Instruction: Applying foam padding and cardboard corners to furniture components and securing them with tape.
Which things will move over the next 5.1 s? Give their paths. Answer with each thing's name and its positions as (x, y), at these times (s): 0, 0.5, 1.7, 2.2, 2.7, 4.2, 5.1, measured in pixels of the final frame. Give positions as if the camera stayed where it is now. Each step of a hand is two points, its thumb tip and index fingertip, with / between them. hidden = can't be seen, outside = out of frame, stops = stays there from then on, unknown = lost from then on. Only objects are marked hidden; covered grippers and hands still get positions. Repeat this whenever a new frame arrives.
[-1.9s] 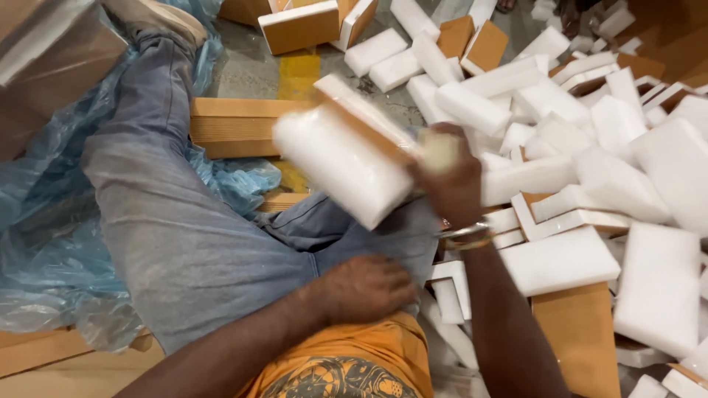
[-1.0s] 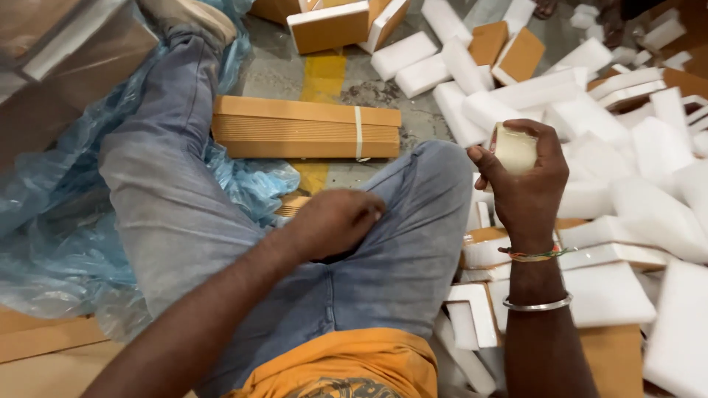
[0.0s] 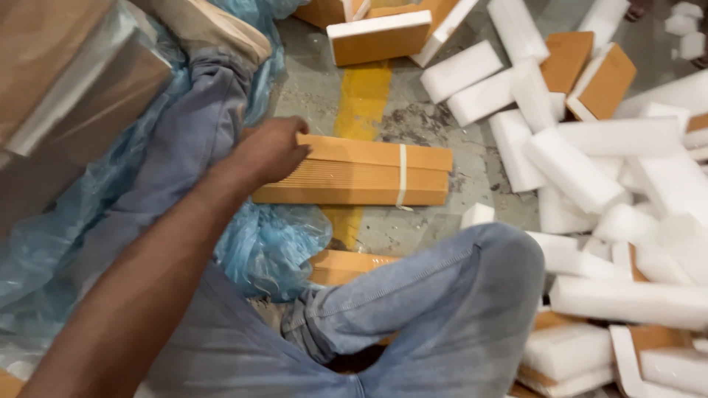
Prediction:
roll of clear tape: hidden hidden (523, 191) (500, 207) (497, 188) (413, 152) (411, 151)
foam-edged cardboard corner: (378, 39) (378, 39) (353, 130) (351, 162) (332, 155) (325, 144) (332, 138)
white foam block: hidden (618, 213) (454, 171) (452, 169) (424, 178) (324, 180) (336, 173)
left hand: (309, 151)/(304, 133) (353, 82)/(367, 29) (329, 146)/(305, 106) (302, 155)/(314, 127) (292, 156)/(293, 110) (277, 181)/(277, 171) (301, 167)/(291, 163)
right hand: (652, 298)/(662, 291) (606, 253)/(606, 251) (507, 176)/(517, 171) (515, 174)/(510, 171) (483, 181)/(490, 164) (389, 160)/(405, 140) (375, 197)/(392, 138)

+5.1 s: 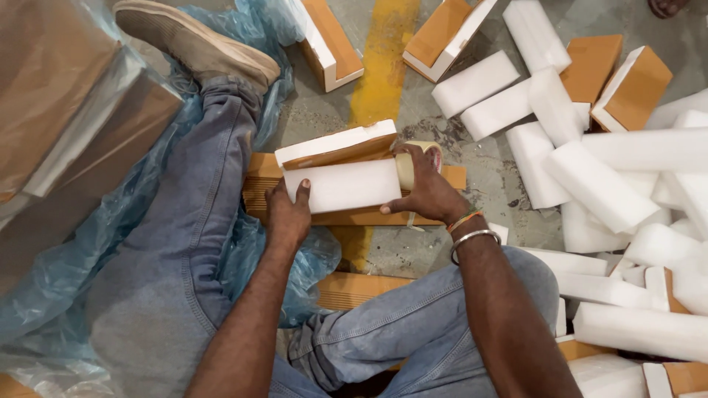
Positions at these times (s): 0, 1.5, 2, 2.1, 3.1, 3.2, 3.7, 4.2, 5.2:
roll of clear tape: (418, 164) (407, 179) (436, 177) (408, 188) (419, 203) (417, 201) (410, 198) (410, 200) (415, 192)
foam-edged cardboard corner: (336, 151) (340, 164) stops
white foam block: (343, 186) (341, 193) (343, 197) (345, 200) (335, 194) (335, 194) (337, 193) (340, 194) (337, 200)
left hand: (307, 184)/(297, 179) (301, 180)/(287, 173) (303, 168)/(289, 165) (330, 175)/(322, 169) (269, 178)/(257, 178) (278, 180)/(260, 181) (281, 179)/(269, 186) (305, 174)/(291, 184) (306, 179)/(305, 179)
right hand: (382, 212)/(398, 150) (382, 195)/(404, 166) (420, 149)/(422, 146) (417, 157)/(401, 152) (404, 173)/(413, 185) (401, 173)/(413, 183) (395, 173)/(412, 177) (396, 173)/(411, 179) (411, 160)/(429, 183)

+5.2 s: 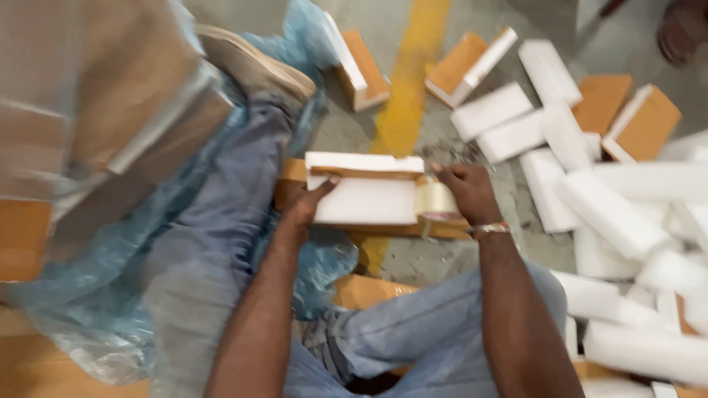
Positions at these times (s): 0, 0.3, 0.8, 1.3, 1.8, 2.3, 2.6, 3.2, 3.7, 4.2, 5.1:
roll of clear tape: (436, 200) (451, 202) (445, 218) (440, 234) (427, 189) (364, 225) (355, 265) (386, 305) (376, 246) (375, 247) (397, 229)
foam-edged cardboard corner: (364, 170) (374, 171) (404, 173) (392, 159) (389, 199) (331, 165) (316, 161) (321, 157) (349, 161) (363, 165) (408, 175)
white foam block: (363, 201) (370, 202) (406, 215) (397, 198) (365, 177) (292, 152) (271, 156) (272, 148) hidden hidden (362, 201)
left hand: (335, 180)/(331, 183) (333, 180)/(326, 169) (346, 188)/(355, 181) (360, 180)/(346, 174) (392, 204)/(359, 187) (320, 157)/(318, 166) (290, 155)/(303, 156) (290, 152)/(307, 155) (308, 151)/(334, 144) (319, 153)/(303, 143) (376, 176)/(357, 180)
right hand: (434, 169)/(449, 192) (448, 169)/(459, 187) (472, 182)/(466, 201) (456, 192)/(453, 190) (464, 154)/(444, 154) (375, 192)/(363, 197) (363, 237)/(354, 243) (388, 286)/(378, 292) (373, 226)/(368, 220) (374, 231)/(370, 220) (425, 197)/(412, 199)

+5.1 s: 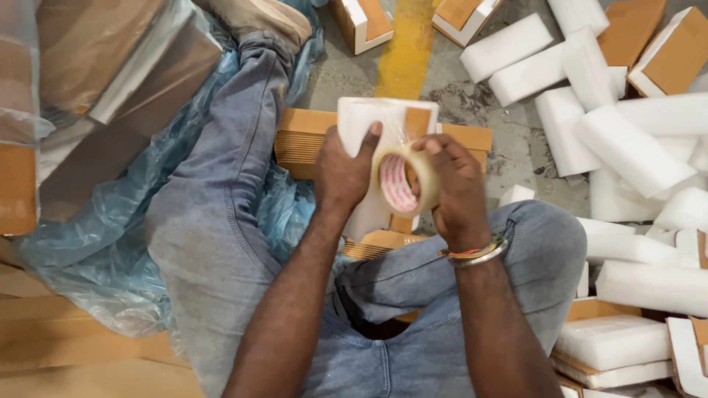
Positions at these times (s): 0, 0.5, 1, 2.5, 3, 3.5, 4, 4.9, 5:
roll of clear tape: (405, 181) (371, 227) (388, 262) (471, 217) (426, 178) (368, 253) (384, 228) (409, 165) (410, 168)
foam-edged cardboard corner: (415, 124) (364, 125) (351, 114) (427, 123) (399, 127) (315, 132) (339, 151) (336, 134) (338, 139)
white foam block: (366, 155) (329, 149) (316, 145) (412, 158) (369, 141) (250, 119) (317, 177) hidden hidden
left hand: (380, 127)/(360, 135) (319, 99)/(316, 120) (267, 97)/(291, 97) (428, 222)/(404, 130) (402, 156)/(362, 132) (279, 112)/(287, 129) (283, 130)/(303, 127) (395, 150)/(391, 139) (394, 152)/(389, 144)
right hand: (434, 145)/(419, 149) (377, 190)/(364, 201) (385, 239)/(376, 248) (493, 179)/(479, 182) (461, 143)/(446, 140) (370, 226)/(360, 234) (378, 210)/(376, 212) (402, 166)/(409, 156) (400, 173)/(419, 152)

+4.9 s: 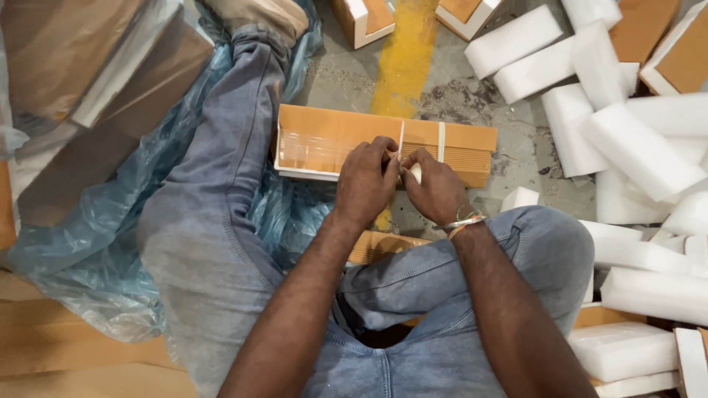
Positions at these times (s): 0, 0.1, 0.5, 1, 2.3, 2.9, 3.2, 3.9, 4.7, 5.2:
roll of clear tape: (412, 172) (412, 175) (418, 185) (423, 214) hidden (429, 201) (444, 174) (416, 169) (451, 158) (420, 171)
foam-edged cardboard corner: (335, 142) (337, 146) (339, 159) (339, 160) (337, 162) (340, 152) (337, 153) (340, 160) (368, 163) (338, 112)
left hand: (396, 158)/(392, 147) (395, 160)/(390, 151) (401, 176)/(406, 169) (402, 178)/(406, 166) (399, 179)/(403, 172) (399, 179)/(411, 159) (387, 162)/(390, 147) (306, 143)/(274, 144) (326, 144)/(306, 137) (267, 122)/(296, 121)
right hand: (404, 173)/(411, 163) (402, 180)/(422, 158) (409, 189)/(416, 169) (409, 178)/(416, 167) (407, 183)/(412, 184) (420, 193)/(424, 186) (434, 159)/(442, 149) (395, 186)/(430, 143) (438, 155)/(455, 144) (405, 176)/(421, 160)

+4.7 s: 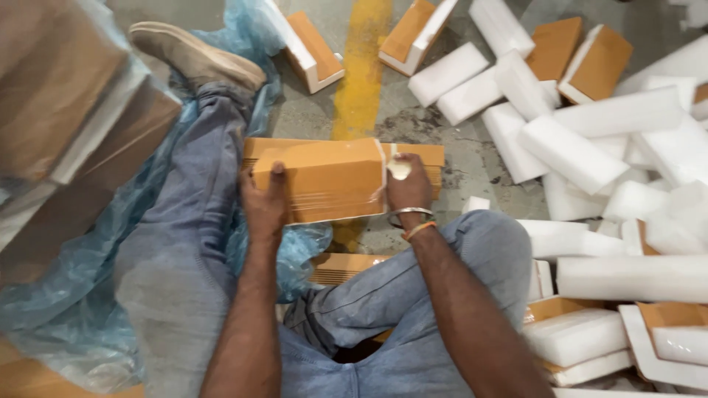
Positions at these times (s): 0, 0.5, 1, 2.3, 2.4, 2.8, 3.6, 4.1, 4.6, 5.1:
roll of clear tape: (398, 169) (374, 184) (361, 192) (357, 183) (357, 182) (360, 187) (604, 125) (576, 168) (380, 166) (423, 158)
foam-edged cardboard corner: (321, 180) (289, 139) hidden hidden hidden hidden hidden hidden hidden hidden
foam-edged cardboard corner: (308, 49) (308, 49) (308, 49) (308, 49) (308, 49) (306, 50) (334, 155) (343, 165) (338, 154) (338, 154)
white foam block: (572, 153) (572, 153) (572, 153) (572, 153) (572, 153) (572, 153) (546, 144) (532, 156) (343, 201) (343, 189)
left hand: (279, 166)/(264, 163) (223, 152)/(253, 150) (572, 228)/(531, 202) (316, 100)/(296, 107) (314, 87)/(291, 95) (302, 76)/(281, 73) (298, 162)/(289, 130) (308, 167)/(300, 130) (300, 182)/(301, 196) (302, 186)/(302, 189)
right hand: (386, 168)/(400, 157) (360, 190)/(373, 175) (350, 202)/(358, 187) (340, 189)/(347, 170) (339, 188)/(346, 168) (339, 198)/(345, 178) (569, 134)/(578, 111) (516, 186)/(550, 155) (361, 216)/(348, 180) (397, 173)/(414, 147)

